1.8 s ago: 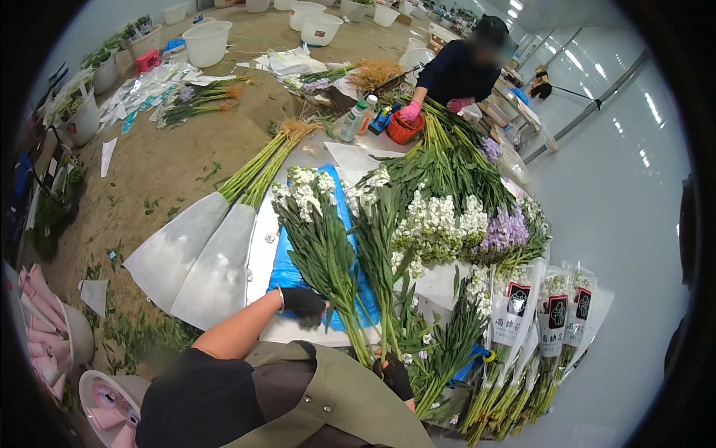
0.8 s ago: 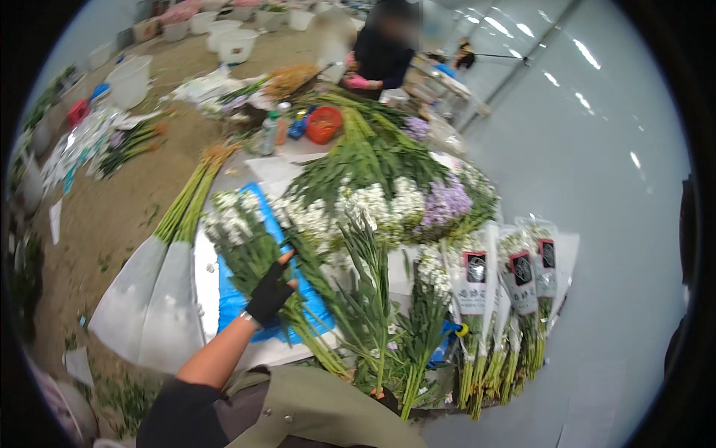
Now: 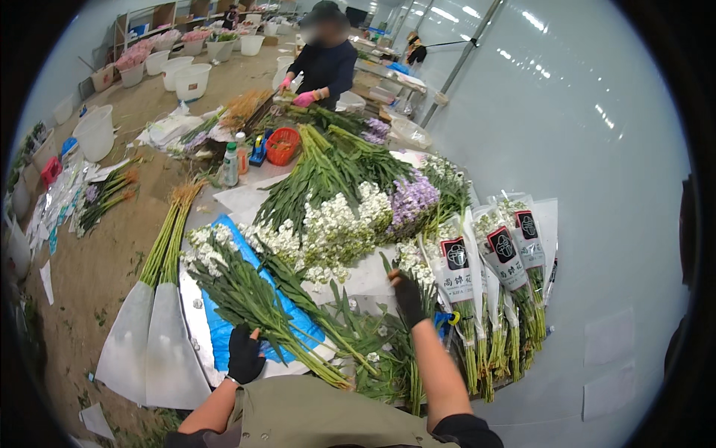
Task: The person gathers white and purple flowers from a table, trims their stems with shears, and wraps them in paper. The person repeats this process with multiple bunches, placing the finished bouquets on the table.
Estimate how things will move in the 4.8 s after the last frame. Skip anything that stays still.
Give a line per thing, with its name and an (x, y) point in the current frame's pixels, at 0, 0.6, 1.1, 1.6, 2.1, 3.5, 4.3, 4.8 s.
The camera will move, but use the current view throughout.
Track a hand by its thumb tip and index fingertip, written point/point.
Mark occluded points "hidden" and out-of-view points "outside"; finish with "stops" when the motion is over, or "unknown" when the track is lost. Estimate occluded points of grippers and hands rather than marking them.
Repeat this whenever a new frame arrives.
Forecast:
small bunch of white flowers: (292, 284) (280, 288) (277, 286) (287, 282) stops
left hand: (257, 357)/(254, 332) (270, 359)/(271, 337) (269, 359)/(267, 337) (269, 359)/(268, 338) (269, 360)/(268, 339) (269, 360)/(269, 344) stops
right hand: (390, 282)/(387, 278) (326, 368)/(332, 362) (341, 356)/(342, 357) (344, 355)/(347, 347) (346, 343)/(346, 336) (328, 338)/(331, 334) (361, 377)/(357, 376) (463, 282)/(458, 275)

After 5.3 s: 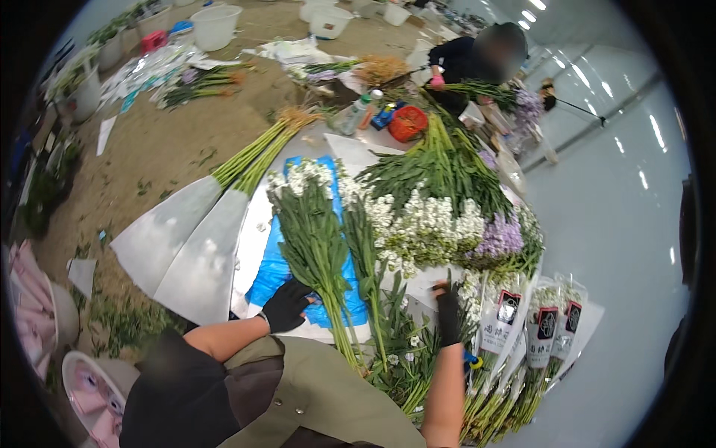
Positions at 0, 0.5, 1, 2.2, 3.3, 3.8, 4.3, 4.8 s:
small bunch of white flowers: (362, 246) (362, 246) (362, 246) (362, 246) (378, 241) (371, 241) (363, 245) (357, 244)
left hand: (302, 315)/(312, 300) (302, 314)/(313, 300) (303, 313)/(313, 297) (322, 283)/(337, 278) (385, 277)/(382, 265) (360, 269)/(362, 259) (301, 311)/(315, 297) (302, 310)/(314, 297)
right hand: (440, 293)/(439, 288) (349, 335)/(354, 333) (341, 345)/(347, 340) (359, 364)/(359, 362) (379, 392)/(374, 392) (391, 365)/(383, 366) (385, 355)/(384, 355) (380, 346)/(382, 341)

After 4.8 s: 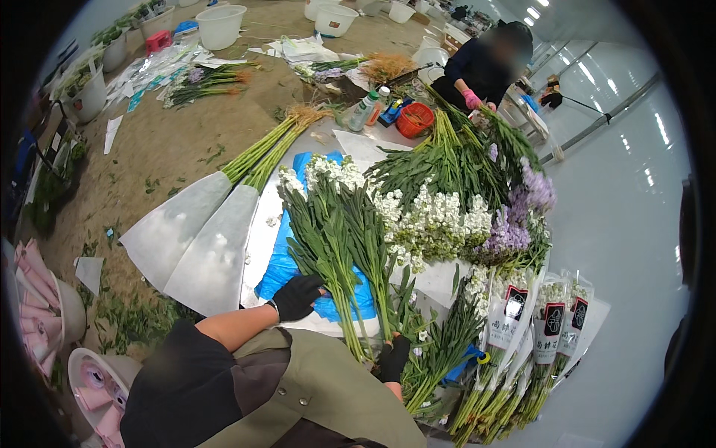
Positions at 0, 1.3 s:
right hand: (388, 342)/(390, 337) (380, 344)/(374, 343)

